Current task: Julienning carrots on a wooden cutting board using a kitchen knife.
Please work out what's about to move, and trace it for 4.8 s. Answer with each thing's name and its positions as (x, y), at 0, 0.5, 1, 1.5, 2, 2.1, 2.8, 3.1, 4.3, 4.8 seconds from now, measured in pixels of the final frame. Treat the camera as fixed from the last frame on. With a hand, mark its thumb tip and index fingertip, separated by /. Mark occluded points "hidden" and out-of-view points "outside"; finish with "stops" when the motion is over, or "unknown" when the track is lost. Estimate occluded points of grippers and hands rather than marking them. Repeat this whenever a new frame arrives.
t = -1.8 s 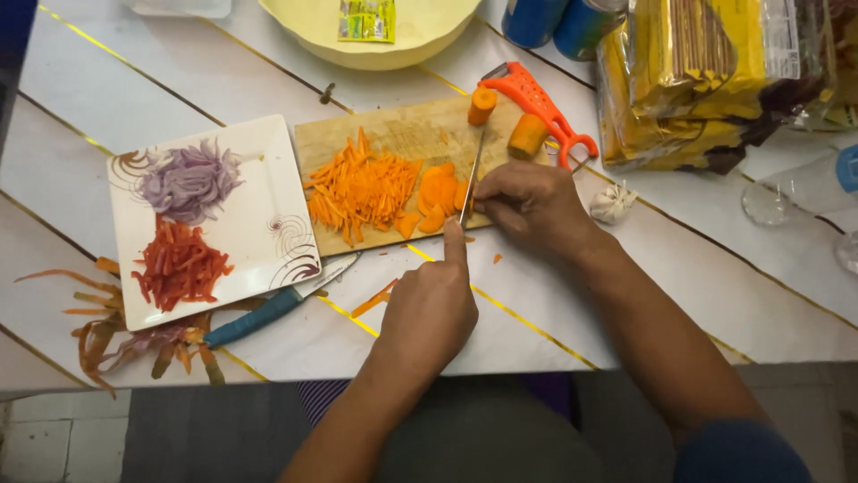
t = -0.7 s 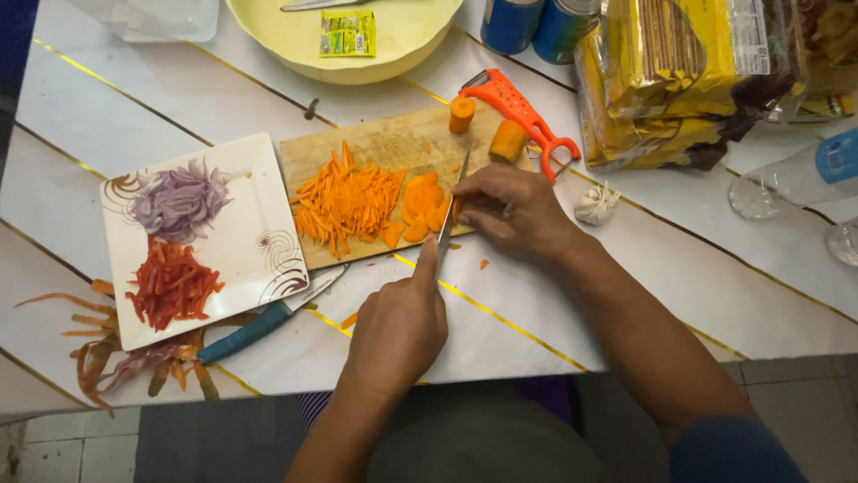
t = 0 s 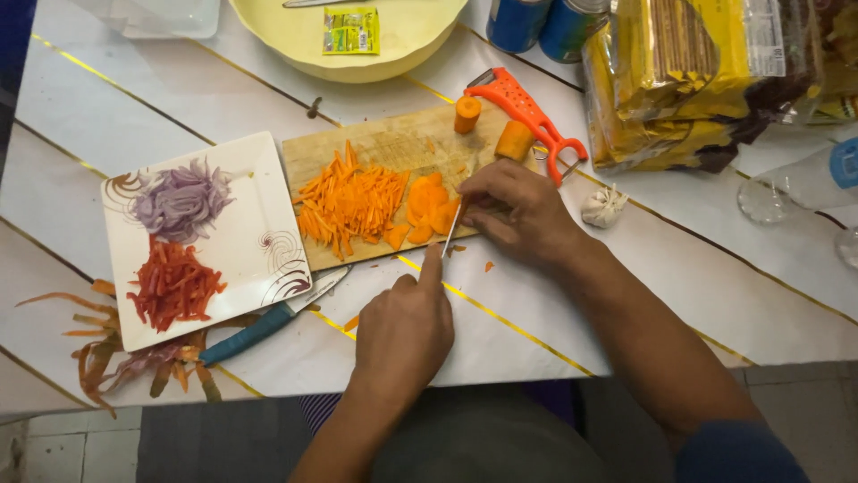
long kitchen knife: (450, 233) (440, 246) (435, 254) (416, 252) (414, 243) (416, 245) (343, 256) (335, 255) (327, 256) (325, 256)
bunch of flat carrot slices: (429, 205) (429, 205) (429, 205) (429, 205) (433, 206) (432, 205) (424, 207) (430, 204) (426, 202) (412, 199)
left hand: (433, 294)/(431, 249) (416, 300)/(423, 262) (412, 313)/(413, 280) (402, 321)/(398, 275) (382, 319)/(393, 264) (386, 321)/(396, 264) (357, 319)/(357, 287) (351, 318)/(353, 288) (345, 318)/(346, 285) (343, 318)/(352, 304)
right hand: (462, 215)/(459, 195) (454, 213)/(447, 210) (456, 217)/(446, 192) (468, 211)/(460, 163) (433, 243)/(448, 189) (428, 247)/(444, 201) (409, 254)/(415, 213) (438, 226)/(433, 201) (415, 241)/(402, 237) (382, 232)/(389, 223)

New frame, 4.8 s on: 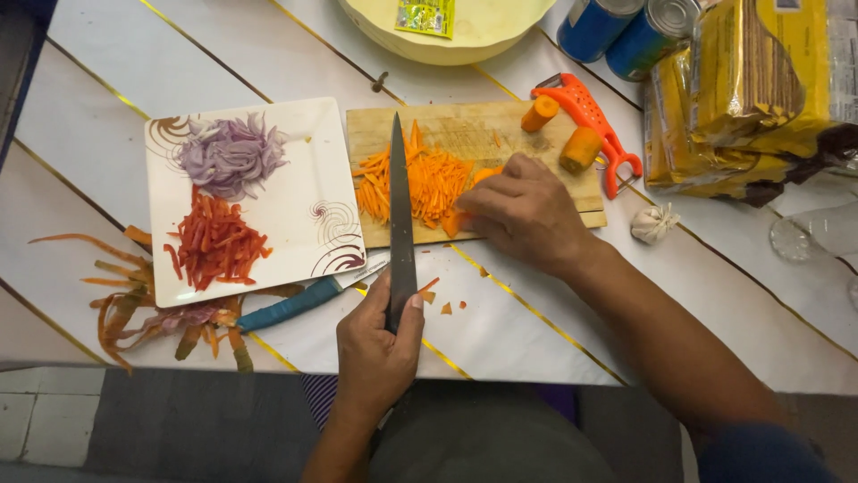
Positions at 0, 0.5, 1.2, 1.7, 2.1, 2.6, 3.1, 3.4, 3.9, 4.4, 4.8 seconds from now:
bunch of flat carrot slices: (483, 188) (495, 192) (482, 200) (478, 200) (485, 189) (462, 214) (486, 182) (489, 181) (496, 190) (480, 201) (473, 207)
right hand: (454, 216)/(463, 207) (494, 208)/(497, 189) (473, 218)/(469, 192) (479, 215)/(466, 196) (481, 210)/(490, 209) (458, 212)/(461, 212) (452, 232)/(442, 214) (454, 234)/(444, 231) (492, 208)/(494, 174) (469, 201)/(472, 182) (471, 193)/(472, 184)

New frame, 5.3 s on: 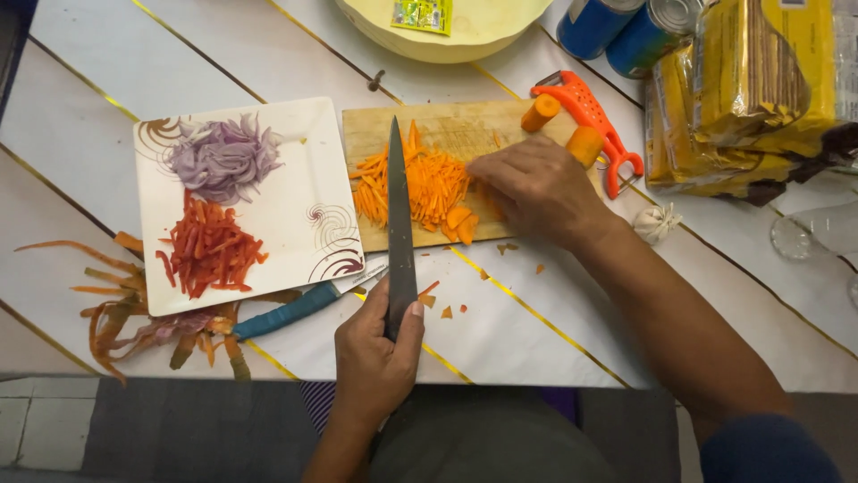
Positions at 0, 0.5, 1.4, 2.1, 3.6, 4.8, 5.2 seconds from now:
long kitchen knife: (399, 237) (401, 238) (401, 236) (402, 237) (401, 237) (421, 242) (444, 254)
bunch of flat carrot slices: (479, 208) (475, 207) (478, 209) (472, 225) (485, 196) (474, 206) (485, 208)
left hand: (415, 305)/(422, 283) (414, 306)/(424, 285) (414, 304)/(421, 292) (417, 305)/(420, 285) (416, 305)/(423, 289) (424, 310)/(424, 273) (435, 325)/(433, 280)
right hand: (481, 176)/(471, 172) (465, 216)/(461, 206) (461, 237)/(445, 235) (467, 236)/(459, 226) (479, 222)/(470, 205) (471, 219)/(469, 198) (478, 222)/(490, 209)

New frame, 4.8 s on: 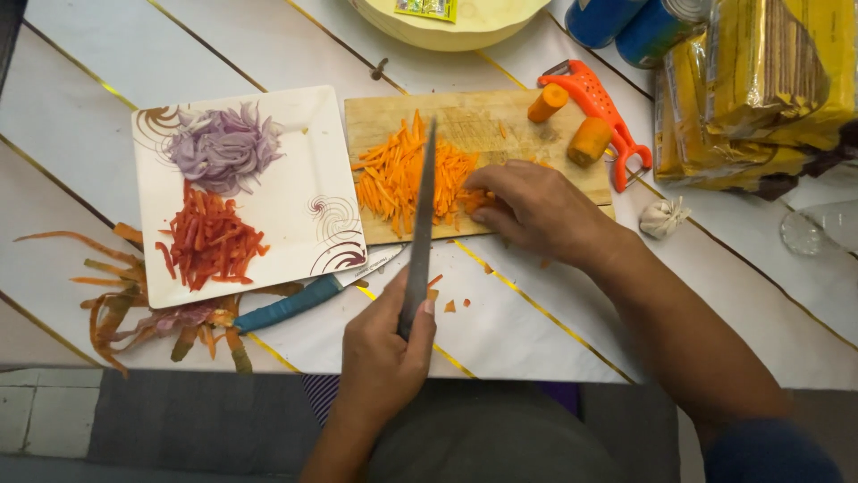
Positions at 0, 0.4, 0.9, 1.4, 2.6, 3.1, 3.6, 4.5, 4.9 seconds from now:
long kitchen knife: (422, 235) (446, 247) stops
left hand: (426, 304)/(426, 267) (437, 319)/(435, 273) (443, 318)/(437, 282) (439, 320)/(439, 283) (437, 321)/(442, 299) (438, 321)/(444, 297) (439, 320)/(444, 307) stops
right hand: (474, 212)/(472, 190) (481, 214)/(494, 201) (480, 216)/(492, 197) (483, 211)/(471, 189) (473, 223)/(481, 212) (476, 233)/(487, 207) (478, 219)/(494, 221) (471, 225)/(488, 214) (499, 225)/(480, 209)

